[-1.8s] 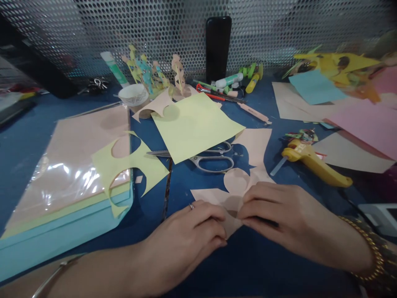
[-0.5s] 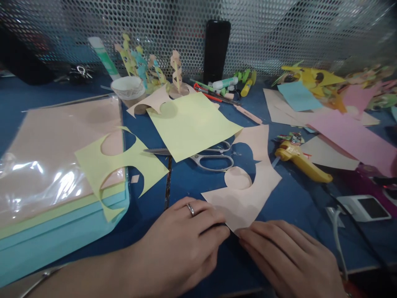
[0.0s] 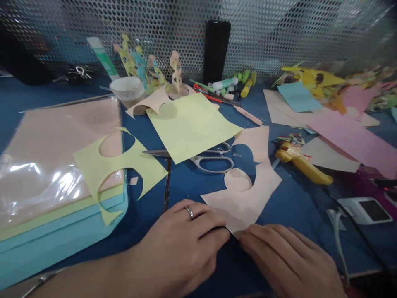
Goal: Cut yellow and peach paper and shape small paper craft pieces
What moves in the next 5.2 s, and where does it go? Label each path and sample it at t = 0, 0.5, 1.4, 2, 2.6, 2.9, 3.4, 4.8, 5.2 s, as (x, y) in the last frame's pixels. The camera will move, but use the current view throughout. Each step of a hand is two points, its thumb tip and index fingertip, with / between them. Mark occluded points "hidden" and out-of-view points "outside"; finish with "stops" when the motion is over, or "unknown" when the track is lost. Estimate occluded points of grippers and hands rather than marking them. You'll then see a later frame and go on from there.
left hand: (222, 243)/(233, 236) (223, 245)/(232, 238) (222, 245)/(233, 239) (220, 242)/(232, 237) (221, 243)/(230, 238) (219, 242)/(232, 238) (217, 240)/(234, 242) (202, 188)/(207, 173) (226, 241)/(234, 231)
right hand: (257, 247)/(240, 239) (258, 248)/(240, 237) (253, 245)/(237, 234) (253, 242)/(236, 234) (260, 245)/(237, 237) (256, 246)/(240, 240) (260, 246)/(240, 234) (257, 238)/(238, 233) (260, 242)/(239, 235)

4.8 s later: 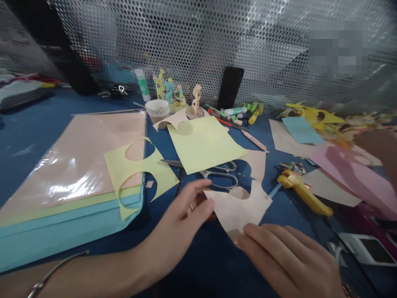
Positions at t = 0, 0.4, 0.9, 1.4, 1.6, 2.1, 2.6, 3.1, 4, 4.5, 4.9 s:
peach paper scrap with circular cutouts: (247, 209) (248, 215) (250, 217) (250, 218) (249, 218) (249, 218) (250, 217) (249, 216) (250, 214) (252, 211) (254, 208)
left hand: (211, 197)/(215, 185) (227, 253)/(235, 245) (225, 262)/(237, 246) (226, 262)/(235, 249) (226, 261)/(236, 246) (226, 264)/(235, 247) (226, 260)/(236, 242) (225, 260)/(234, 238) (225, 257)/(236, 232) (223, 252)/(234, 227) (225, 247)/(233, 221)
right hand: (257, 248)/(239, 244) (259, 255)/(239, 249) (260, 262)/(242, 252) (259, 273)/(241, 257) (253, 270)/(241, 255) (251, 271)/(239, 246) (250, 269)/(239, 247) (248, 270)/(238, 238) (254, 271)/(242, 238) (242, 253)/(236, 223) (249, 252)/(237, 225)

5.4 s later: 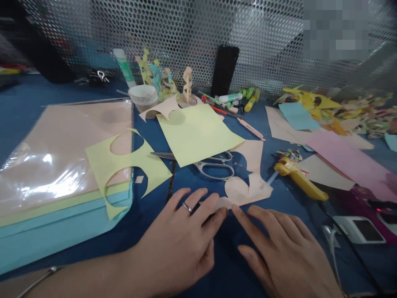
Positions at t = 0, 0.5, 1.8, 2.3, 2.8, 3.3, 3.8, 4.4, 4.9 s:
peach paper scrap with circular cutouts: (251, 194) (253, 187) (255, 202) (253, 208) (247, 207) stops
left hand: (218, 237)/(229, 208) (218, 237)/(229, 208) (218, 238)/(231, 221) (221, 243)/(229, 222) (217, 246)/(223, 229) (220, 262)/(231, 241) (215, 251)/(233, 250) (218, 254)/(234, 249) (217, 254)/(231, 250)
right hand: (244, 236)/(232, 208) (235, 228)/(228, 202) (247, 236)/(233, 221) (257, 249)/(236, 249) (253, 254)/(235, 252) (249, 249)/(236, 246) (251, 251)/(238, 252) (259, 253)/(238, 247) (256, 258)/(237, 249)

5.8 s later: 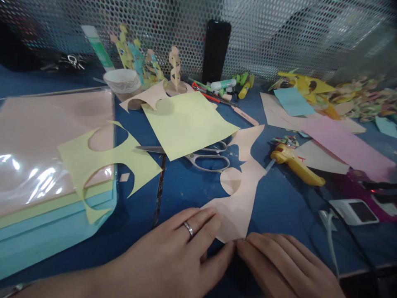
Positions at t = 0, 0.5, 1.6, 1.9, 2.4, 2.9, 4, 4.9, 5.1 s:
left hand: (218, 264)/(232, 241) (218, 262)/(234, 241) (216, 260)/(228, 240) (210, 251)/(231, 246) (212, 251)/(229, 245) (216, 259)/(228, 246) (220, 264)/(231, 237) (215, 261)/(233, 243) (215, 258)/(235, 245)
right hand: (259, 258)/(238, 244) (254, 251)/(237, 244) (252, 243)/(240, 245) (252, 243)/(238, 246) (249, 239)/(241, 249) (248, 241)/(241, 251) (252, 263)/(238, 246) (252, 244)/(237, 249) (251, 241)/(240, 245)

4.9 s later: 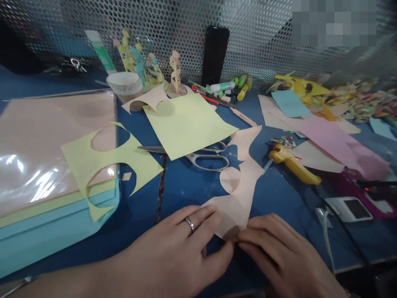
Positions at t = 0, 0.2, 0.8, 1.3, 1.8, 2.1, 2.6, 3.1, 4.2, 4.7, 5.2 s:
left hand: (215, 256)/(233, 239) (215, 254)/(234, 241) (215, 254)/(231, 241) (238, 239)/(235, 241) (231, 236)/(233, 243) (239, 242)/(237, 239) (236, 237)/(235, 238) (236, 235)/(235, 233) (236, 236)/(237, 234) (235, 236)/(235, 234) (234, 232)/(232, 233)
right hand: (250, 239)/(236, 245) (249, 237)/(239, 242) (247, 237)/(237, 245) (247, 235)/(241, 248) (250, 248)/(237, 245) (247, 246)/(238, 246) (256, 253)/(238, 242) (245, 243)/(238, 245) (255, 243)/(239, 241) stops

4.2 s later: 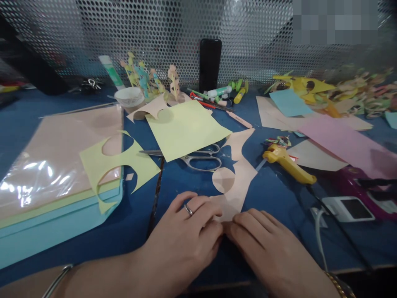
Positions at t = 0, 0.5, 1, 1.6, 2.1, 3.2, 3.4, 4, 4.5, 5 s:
left hand: (222, 230)/(224, 229) (221, 230)/(222, 229) (220, 227)/(220, 229) (216, 246)/(221, 237) (214, 249)/(223, 232) (219, 253)/(220, 230) (218, 249)/(221, 229) (218, 249)/(220, 220) (218, 252)/(222, 220) (215, 253)/(221, 229)
right hand: (241, 238)/(227, 237) (243, 238)/(227, 237) (242, 239)/(228, 237) (242, 242)/(231, 243) (242, 247)/(226, 231) (235, 244)/(224, 221) (236, 246)/(223, 225) (234, 242)/(221, 221) (233, 242)/(222, 219) (236, 239)/(222, 219)

